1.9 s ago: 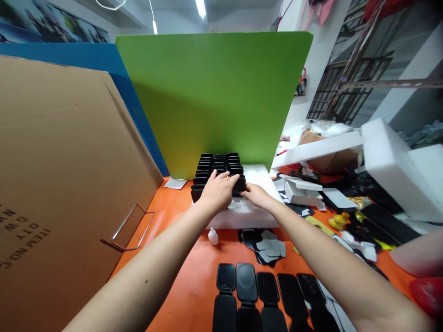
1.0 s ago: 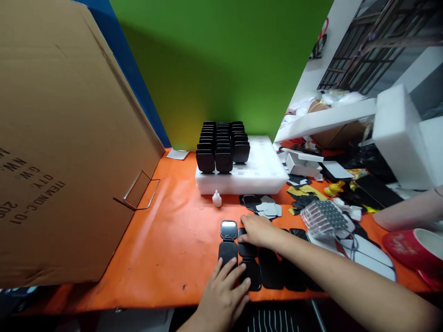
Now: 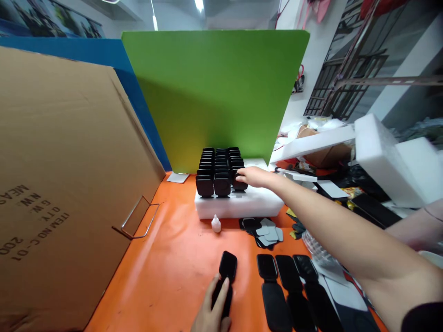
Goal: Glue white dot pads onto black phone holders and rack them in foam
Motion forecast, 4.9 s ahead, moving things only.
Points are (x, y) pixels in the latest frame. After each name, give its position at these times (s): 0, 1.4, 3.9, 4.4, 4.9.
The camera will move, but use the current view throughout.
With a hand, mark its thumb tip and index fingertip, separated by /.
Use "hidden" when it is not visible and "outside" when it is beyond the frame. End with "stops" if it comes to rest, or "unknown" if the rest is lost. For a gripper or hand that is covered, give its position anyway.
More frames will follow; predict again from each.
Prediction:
black phone holder: (225, 281) (242, 187) stops
black phone holder: (273, 290) (273, 290) (219, 252) (207, 310) (206, 308)
black phone holder: (295, 291) (295, 291) (270, 232) (244, 301) (244, 301)
left hand: (216, 316)/(225, 282) (265, 298)/(264, 264) (225, 247)/(226, 245) (198, 301)/(193, 276) (190, 282)/(192, 268)
right hand: (239, 178)/(240, 178) (277, 225)/(274, 218) (269, 218)/(266, 225) (249, 275)/(250, 276) unknown

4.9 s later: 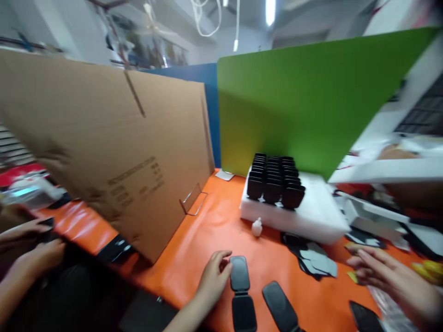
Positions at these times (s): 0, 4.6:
left hand: (230, 263)/(232, 253) (245, 204)/(239, 195)

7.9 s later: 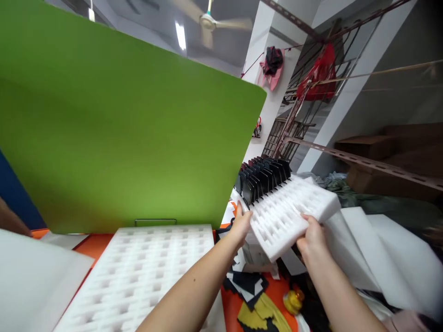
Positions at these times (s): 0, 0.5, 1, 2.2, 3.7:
white foam tray with racked holders: hidden (258, 210) (260, 219) (260, 231) (260, 231)
empty white foam tray: (35, 281) (35, 281) (35, 281) (168, 245) (167, 267)

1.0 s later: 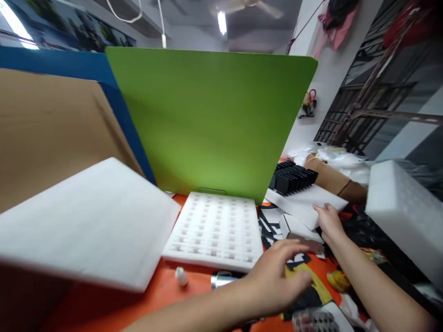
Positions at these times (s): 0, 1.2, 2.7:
empty white foam tray: (93, 226) (211, 212) (223, 219)
left hand: (307, 270)/(309, 245) (197, 243)/(211, 231) (150, 253)/(161, 246)
right hand: (311, 204)/(318, 201) (268, 230)/(263, 222) unknown

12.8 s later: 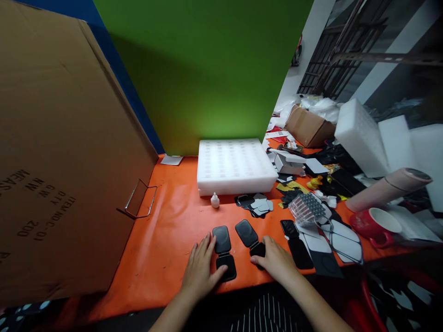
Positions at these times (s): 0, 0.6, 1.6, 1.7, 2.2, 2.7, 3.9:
black phone holder: (224, 253) (224, 253) (224, 253) (224, 253) (226, 256) (226, 244) (210, 142)
black phone holder: (251, 242) (248, 235) (206, 134) stops
left hand: (220, 265)/(215, 237) (197, 190)/(190, 182) (204, 179)/(193, 171) (204, 184)/(193, 175) (224, 273)/(215, 239) (215, 261)/(212, 240) (206, 228)/(203, 215)
right hand: (256, 258)/(263, 247) (245, 224)/(246, 224) (213, 140)/(213, 140) (215, 145)/(215, 146) (214, 241)/(217, 231) (219, 230)/(219, 233) (210, 138)/(210, 138)

